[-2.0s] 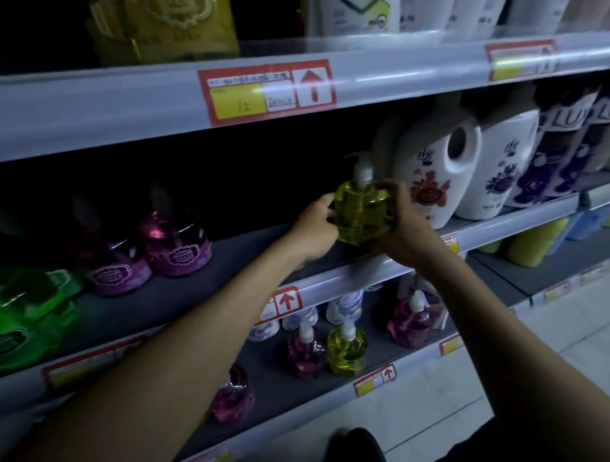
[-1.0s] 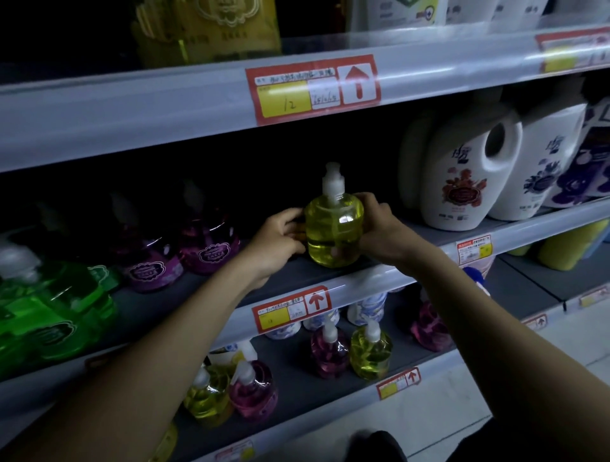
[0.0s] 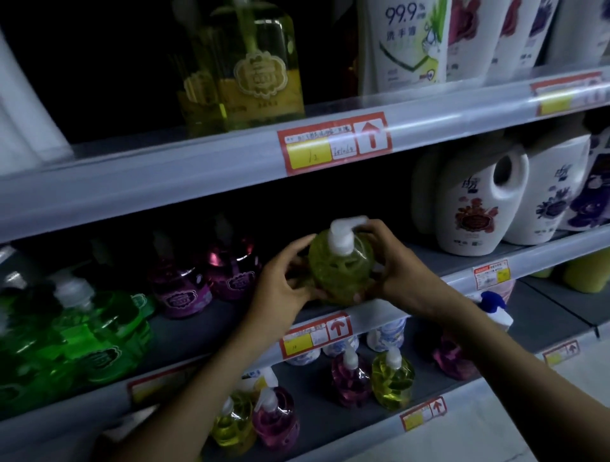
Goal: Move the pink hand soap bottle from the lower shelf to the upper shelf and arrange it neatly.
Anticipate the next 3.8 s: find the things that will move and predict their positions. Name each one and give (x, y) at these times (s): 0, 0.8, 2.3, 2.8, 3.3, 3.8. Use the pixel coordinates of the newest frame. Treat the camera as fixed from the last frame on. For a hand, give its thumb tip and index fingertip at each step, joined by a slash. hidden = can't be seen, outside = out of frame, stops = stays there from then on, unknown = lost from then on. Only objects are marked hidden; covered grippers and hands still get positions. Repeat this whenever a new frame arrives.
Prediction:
yellow pump soap bottle: (340, 264) (130, 72) (222, 91) stops
white Safeguard bottle with green leaf label: (408, 40) (408, 40) outside (163, 101) (180, 111) (172, 105)
left hand: (324, 291)/(320, 239) (77, 77)/outside outside (22, 98)/(30, 45) (28, 109)/(48, 100) (113, 300)/(136, 293)
right hand: (352, 302)/(349, 232) (147, 84)/outside outside (87, 103)/(89, 35) (125, 110)/(144, 67) (214, 269)/(213, 259)

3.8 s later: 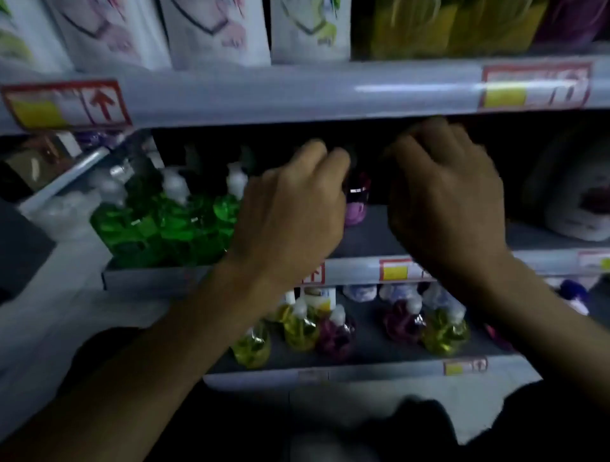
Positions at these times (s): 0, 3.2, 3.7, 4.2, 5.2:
yellow pump soap bottle: (412, 24) (412, 24) (412, 24) (412, 24) outside
yellow pump soap bottle: (498, 21) (498, 21) (498, 21) (498, 21) outside

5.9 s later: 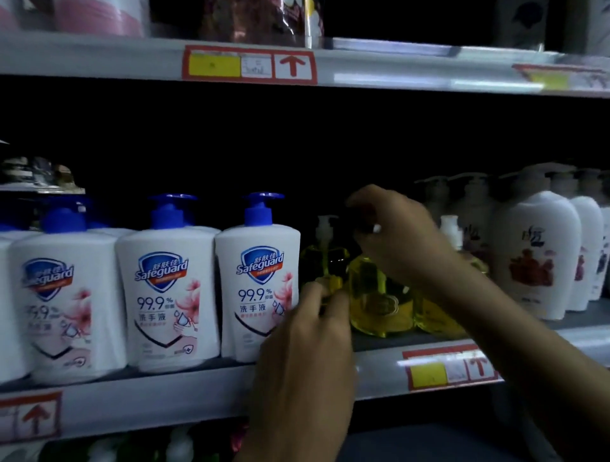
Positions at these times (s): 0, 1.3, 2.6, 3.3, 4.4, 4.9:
yellow pump soap bottle: (381, 293) (371, 276) (371, 276) hidden hidden hidden
yellow pump soap bottle: (450, 297) (480, 289) (438, 318) hidden hidden hidden
pink pump soap bottle: hidden (481, 276) outside (384, 449) (364, 424) (364, 424)
left hand: (341, 336)/(353, 292) (476, 286)/(491, 244) outside outside/(351, 433) outside outside
right hand: (358, 226)/(346, 196) (467, 235)/(477, 244) (375, 438)/(399, 441) outside/(392, 428) outside unknown

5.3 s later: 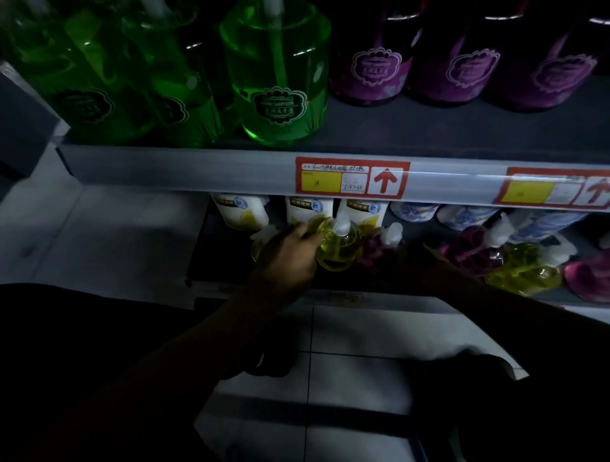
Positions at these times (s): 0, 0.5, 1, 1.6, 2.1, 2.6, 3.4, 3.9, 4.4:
pink pump soap bottle: (389, 261) (388, 262) (483, 261) (514, 120) (496, 100) (499, 83) (381, 80) (380, 85) (380, 85)

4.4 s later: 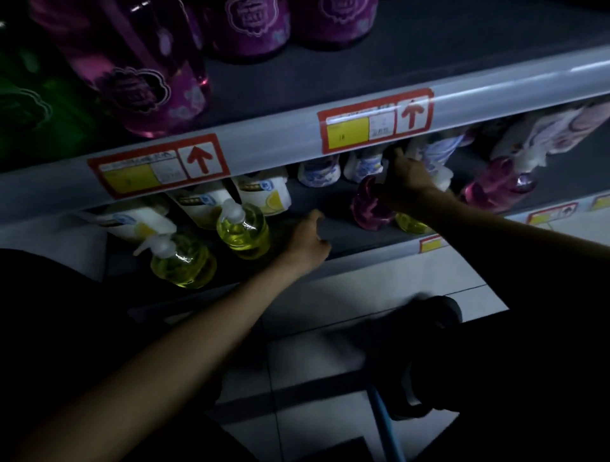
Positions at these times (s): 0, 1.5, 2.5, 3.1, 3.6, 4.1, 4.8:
pink pump soap bottle: (133, 62) (133, 62) (156, 48) (127, 29) hidden hidden (119, 42)
pink pump soap bottle: (374, 202) (253, 152) (289, 5) (261, 37) (248, 55) stops
pink pump soap bottle: (498, 185) (498, 185) (498, 185) (498, 185) (507, 184) (506, 193) (386, 103)
left hand: (322, 244)/(324, 220) (132, 104)/(258, 143) (125, 1)/outside (172, 31)/outside (470, 236)/(473, 224) (500, 235)/(489, 189) (336, 37)/(428, 44)
right hand: (373, 183)/(386, 162) (254, 98)/(219, 63) (237, 52)/outside (304, 60)/outside (518, 180)/(553, 151) (522, 176)/(527, 159) (479, 70)/(383, 15)

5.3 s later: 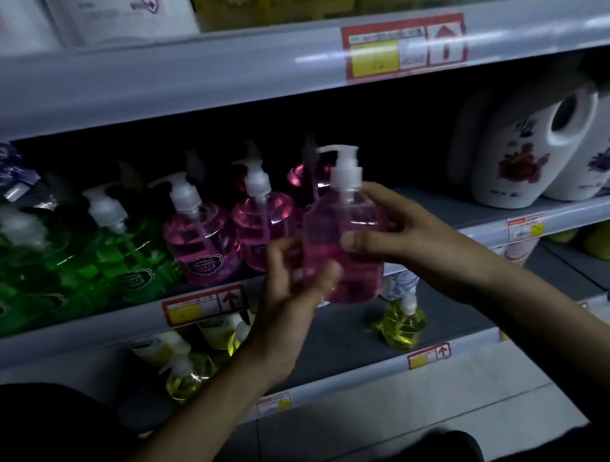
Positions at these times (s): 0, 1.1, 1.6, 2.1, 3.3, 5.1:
pink pump soap bottle: (345, 246) (321, 213) (321, 218) (322, 209) hidden (329, 218)
left hand: (340, 261)/(318, 237) (275, 235)/(275, 184) (294, 244)/(296, 196) (328, 243)/(339, 185) outside (238, 394)/(239, 401)
right hand: (343, 248)/(329, 198) (337, 237)/(311, 173) (340, 155)/(331, 160) (326, 174)/(318, 179) outside (294, 373)/(289, 364)

